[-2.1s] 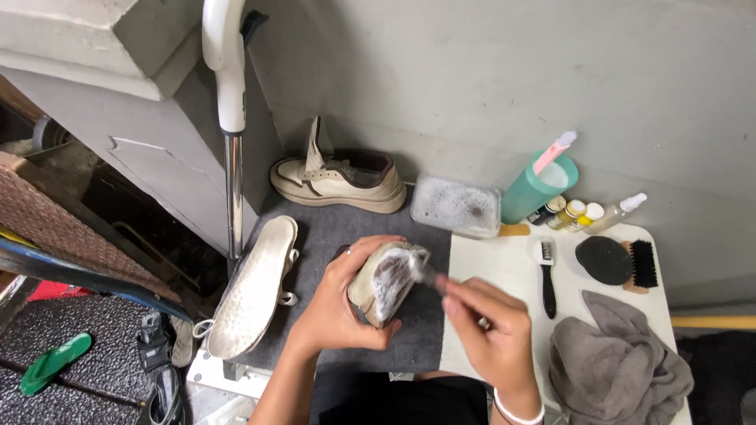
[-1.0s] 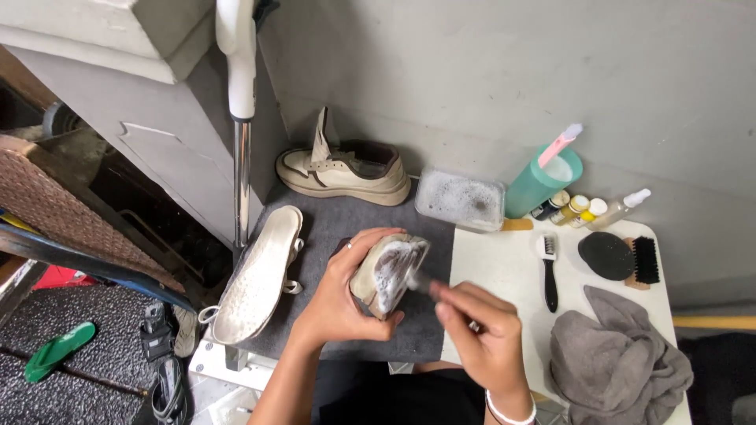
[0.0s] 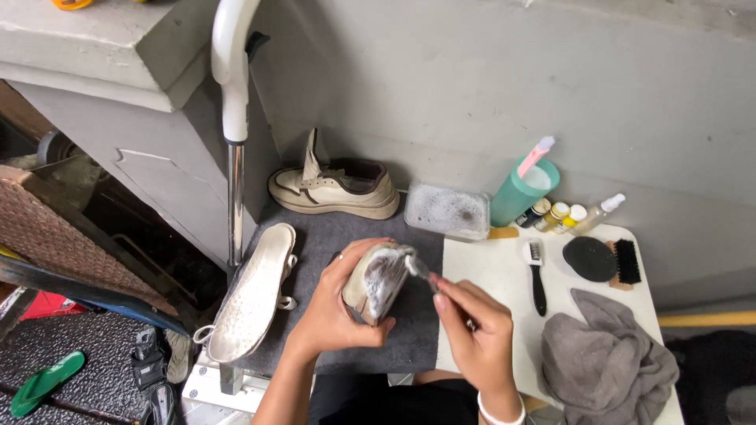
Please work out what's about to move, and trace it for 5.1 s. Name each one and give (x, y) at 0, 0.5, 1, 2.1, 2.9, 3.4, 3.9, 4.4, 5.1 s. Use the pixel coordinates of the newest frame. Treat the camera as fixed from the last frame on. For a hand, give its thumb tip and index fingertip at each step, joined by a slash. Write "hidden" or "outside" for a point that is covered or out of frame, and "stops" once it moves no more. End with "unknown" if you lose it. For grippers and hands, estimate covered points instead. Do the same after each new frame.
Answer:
clear gray toothbrush: (437, 286) (438, 287) (434, 306) (439, 284) (448, 281) (453, 280) (456, 284) (458, 288) (451, 275)
left hand: (389, 323)/(393, 246) (393, 325)/(394, 248) (398, 331)/(401, 253) (392, 325)/(393, 249) (400, 328)/(402, 250) (391, 329)/(394, 250) (394, 327)/(396, 247) (396, 315)/(389, 239) (407, 319)/(399, 242)
right hand: (437, 298)/(431, 273) (438, 299)/(432, 273) (434, 320)/(423, 300) (441, 298)/(436, 275) (447, 307)/(438, 298) (448, 303)/(442, 282) (576, 363)/(560, 353) (457, 302)/(465, 272) (455, 297)/(455, 272)

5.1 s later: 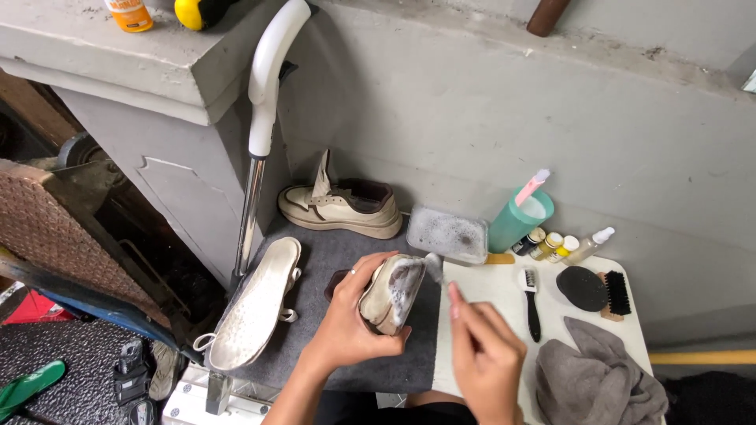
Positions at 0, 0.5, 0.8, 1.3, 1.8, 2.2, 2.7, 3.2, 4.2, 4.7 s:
clear gray toothbrush: (450, 290) (469, 277) (467, 328) (449, 320) (440, 309) (456, 327) (460, 326) (440, 324) (442, 312) (451, 295)
right hand: (453, 312)/(454, 287) (467, 304)/(463, 283) (471, 336)/(467, 317) (460, 328)/(454, 307) (455, 323)/(447, 298) (462, 333)/(456, 313) (466, 333)/(461, 313) (449, 329)/(445, 307) (450, 327)/(445, 304) (451, 317)/(445, 300)

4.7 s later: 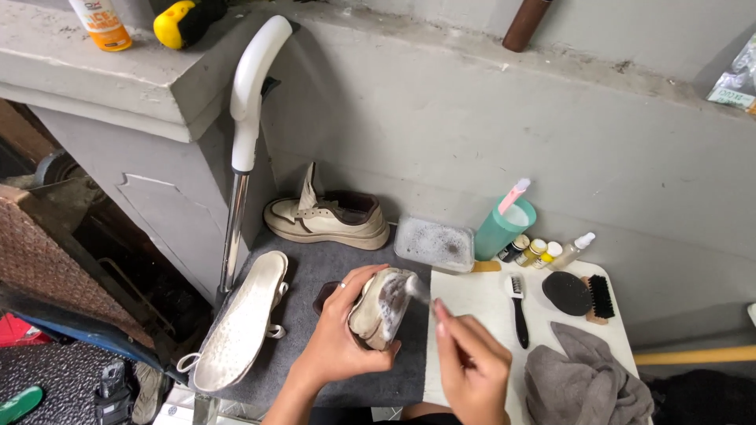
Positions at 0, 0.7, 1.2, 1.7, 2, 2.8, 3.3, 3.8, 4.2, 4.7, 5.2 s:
beige sneaker with brown sole: (379, 308) (384, 312) (377, 311) (380, 311) (380, 315) (383, 313) (384, 309) (380, 289) (392, 275) (399, 272) (405, 267)
clear gray toothbrush: (438, 308) (461, 345) (457, 342) (449, 355) (433, 326) (420, 320) (424, 307) (427, 280) (440, 260) (445, 253) (454, 245)
left hand: (393, 350)/(390, 272) (397, 354)/(395, 274) (392, 351)/(387, 274) (393, 351)/(390, 274) (392, 351)/(388, 274) (395, 352)/(393, 273) (396, 349)/(394, 273) (387, 326)/(394, 260) (388, 295)/(402, 255) (387, 287)/(410, 255) (390, 274)/(414, 253)
right hand: (438, 330)/(432, 313) (466, 354)/(462, 334) (462, 349)/(458, 329) (451, 355)/(450, 337) (436, 326)/(432, 324) (441, 323)/(421, 299) (443, 308)/(423, 290) (448, 279)/(426, 263) (453, 269)/(433, 256) (458, 255)/(442, 237) (467, 250)/(449, 231)

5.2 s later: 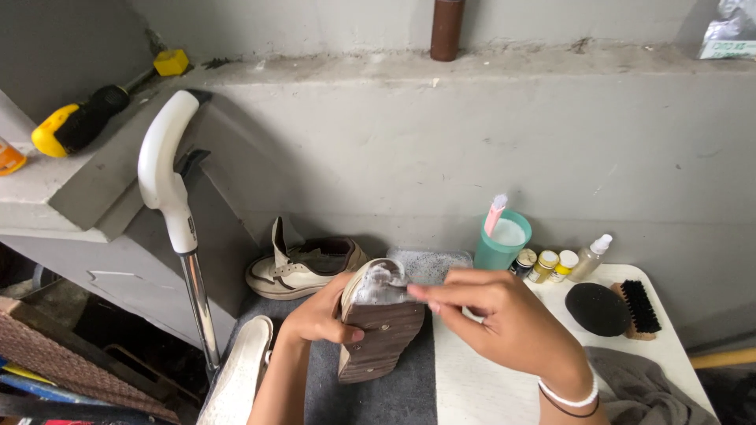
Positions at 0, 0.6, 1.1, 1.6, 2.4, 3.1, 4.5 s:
clear gray toothbrush: (417, 295) (412, 301) (417, 285) (423, 286) (420, 298) (420, 294) (399, 306)
left hand: (361, 334)/(391, 300) (351, 334)/(385, 299) (344, 334)/(382, 290) (345, 335)/(380, 282) (339, 336)/(371, 268) (342, 336)/(379, 283) (352, 340)/(389, 293)
right hand: (434, 298)/(407, 280) (434, 303)/(406, 286) (438, 293)/(411, 273) (446, 299)/(417, 283) (445, 307)/(417, 295) (440, 304)/(411, 291) (420, 311)/(390, 293)

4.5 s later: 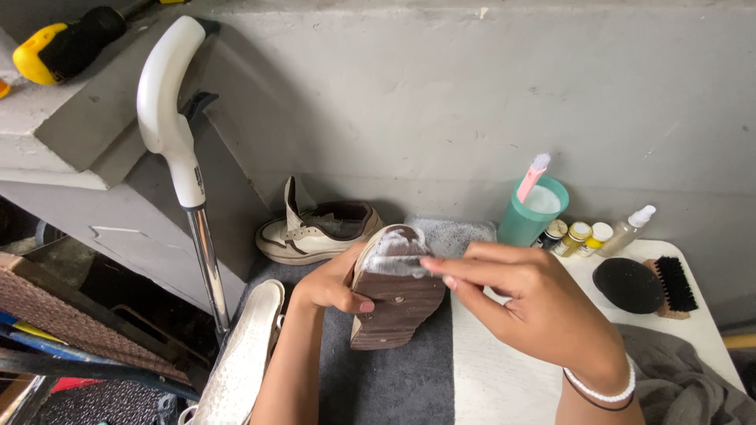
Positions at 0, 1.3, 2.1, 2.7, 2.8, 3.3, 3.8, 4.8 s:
beige sneaker with brown sole: (396, 288) (392, 284) (385, 273) (399, 275) (397, 277) stops
clear gray toothbrush: (431, 269) (418, 275) (480, 224) (446, 279) (423, 296) (442, 287) stops
left hand: (372, 306)/(412, 259) (373, 301)/(411, 252) (376, 278)/(390, 237) (395, 299)/(404, 229) (396, 302)/(403, 228) (395, 306)/(406, 229) (391, 305)/(403, 229) (391, 300)/(399, 225)
right hand: (454, 276)/(422, 255) (440, 278)/(411, 259) (489, 238)/(476, 209) (445, 301)/(440, 274) (427, 314)/(421, 286) (437, 310)/(431, 287) (440, 307)/(435, 279) (439, 300)/(433, 274)

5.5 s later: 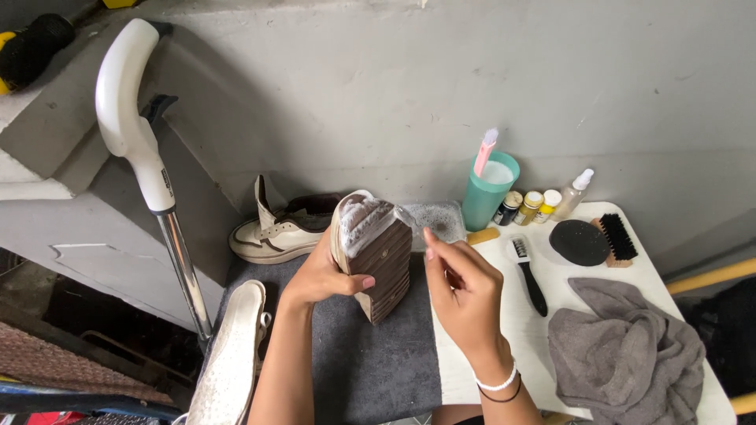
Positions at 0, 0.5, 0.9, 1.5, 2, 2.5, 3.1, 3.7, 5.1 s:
beige sneaker with brown sole: (372, 254) (372, 254) (374, 255) (375, 253) (377, 255) (378, 255) (390, 268) stops
clear gray toothbrush: (428, 241) (418, 250) (411, 253) (387, 282) (414, 252) (421, 238) (442, 233) (429, 238) (429, 240)
left hand: (371, 280)/(373, 209) (371, 279)/(374, 212) (373, 278)/(374, 209) (376, 278)/(375, 207) (376, 279)/(377, 208) (381, 280)/(383, 209) (398, 315)/(398, 252) stops
right hand: (427, 257)/(420, 233) (422, 262)/(415, 238) (411, 271)/(404, 252) (392, 289)/(390, 292) (414, 266)/(407, 242) (421, 256)/(413, 237) (457, 248)/(434, 232) (447, 254)/(423, 241) (449, 254)/(418, 244)

